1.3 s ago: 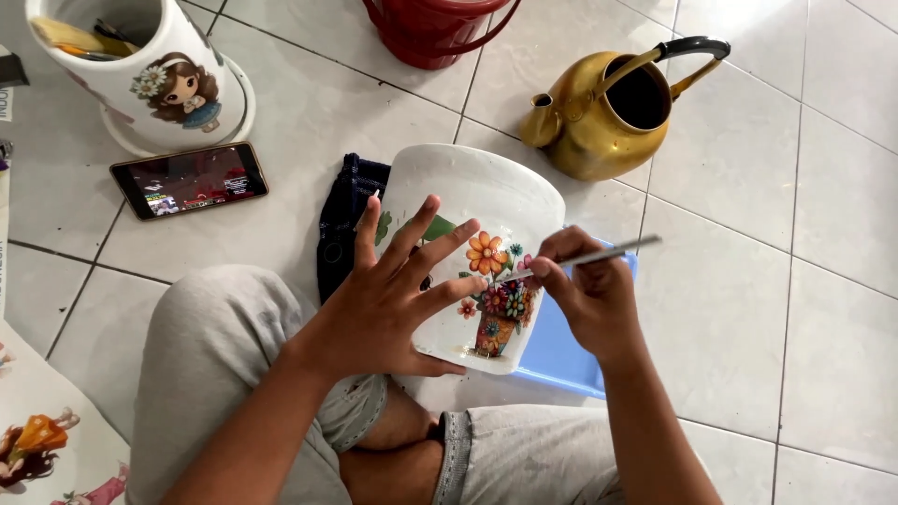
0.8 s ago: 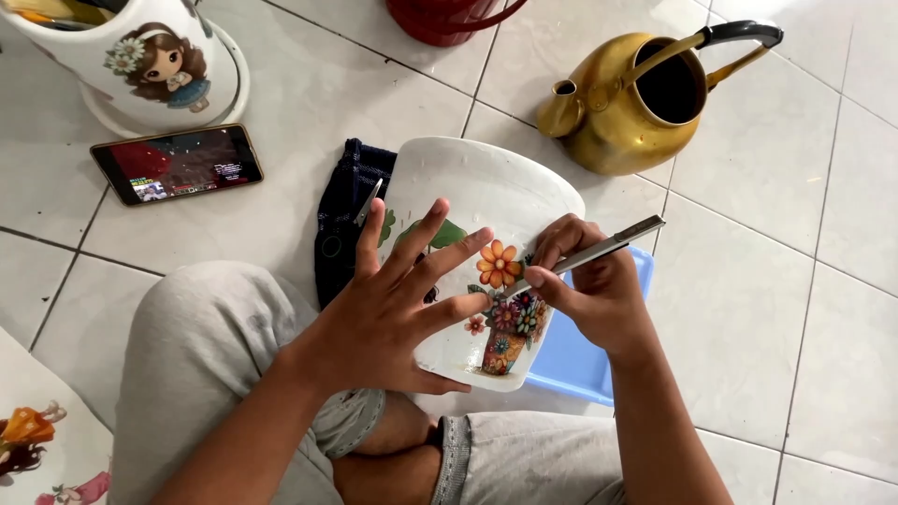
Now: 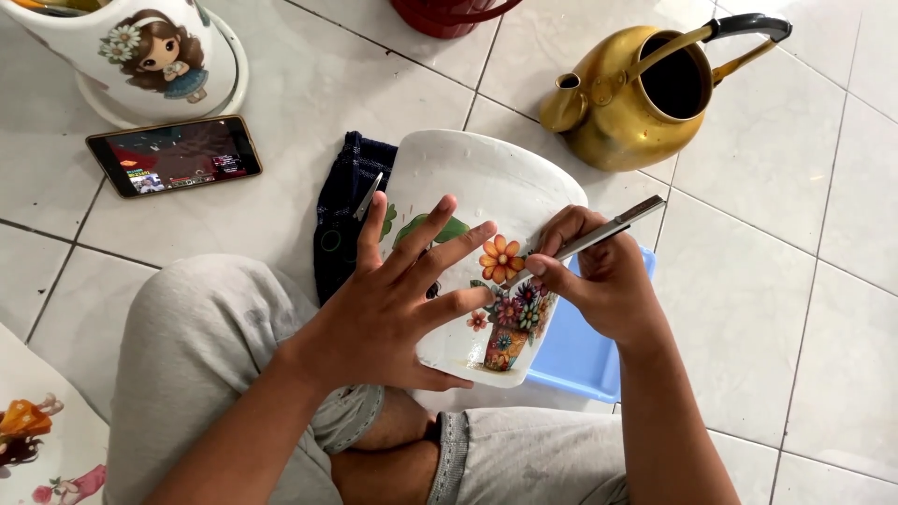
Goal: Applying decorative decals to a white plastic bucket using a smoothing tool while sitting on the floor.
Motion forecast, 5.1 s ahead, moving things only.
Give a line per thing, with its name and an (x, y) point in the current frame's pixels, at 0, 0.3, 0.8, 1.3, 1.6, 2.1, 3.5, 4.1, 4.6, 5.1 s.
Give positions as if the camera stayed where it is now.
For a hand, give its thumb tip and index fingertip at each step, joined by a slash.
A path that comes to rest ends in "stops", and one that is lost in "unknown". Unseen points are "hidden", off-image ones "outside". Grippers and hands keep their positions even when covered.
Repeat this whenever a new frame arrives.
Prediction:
white pot with flower decals: (481, 252) (481, 253) (481, 254) (482, 255) (483, 254) (482, 252) (494, 303) (489, 262) stops
slim silver craft knife: (585, 241) (586, 245) (590, 245) (586, 247) (586, 247) (586, 249) (627, 397) (596, 311) (592, 302) (590, 301)
left hand: (472, 374)/(482, 295) (474, 376)/(483, 296) (471, 376)/(483, 297) (472, 375)/(485, 297) (473, 377)/(486, 298) (482, 376)/(494, 296) (485, 396)/(504, 300) (491, 396)/(494, 285) stops
right hand: (533, 268)/(551, 265) (534, 269)/(551, 264) (536, 268)/(553, 264) (534, 269)/(549, 264) (533, 270)/(548, 265) (536, 272)/(550, 264) (624, 384)/(593, 358) (562, 294)/(564, 297) stops

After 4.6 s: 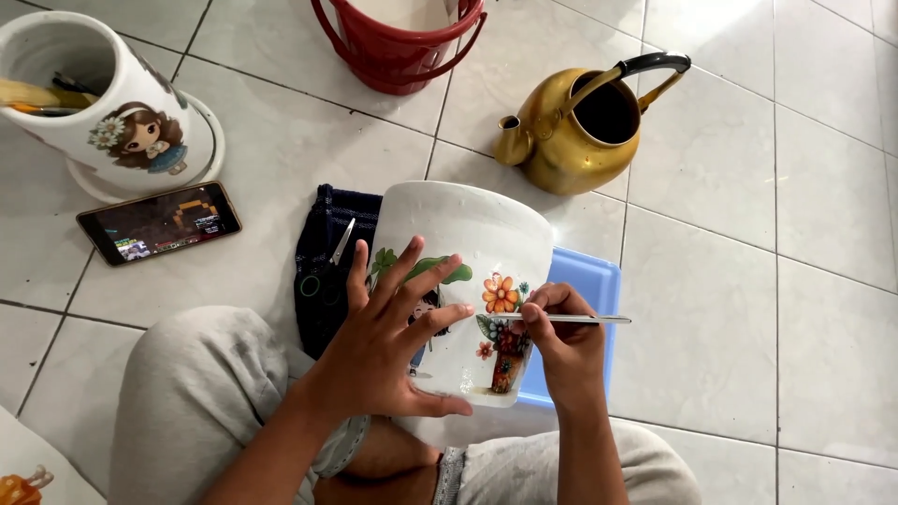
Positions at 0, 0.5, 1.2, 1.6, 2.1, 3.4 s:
slim silver craft knife: (558, 318) (558, 318) (556, 336) (555, 338) (555, 353) (547, 354)
right hand: (525, 310)/(531, 311) (529, 310)/(535, 311) (530, 330)/(536, 331) (532, 330)/(536, 331) (522, 337)/(534, 344) (520, 338)/(525, 339)

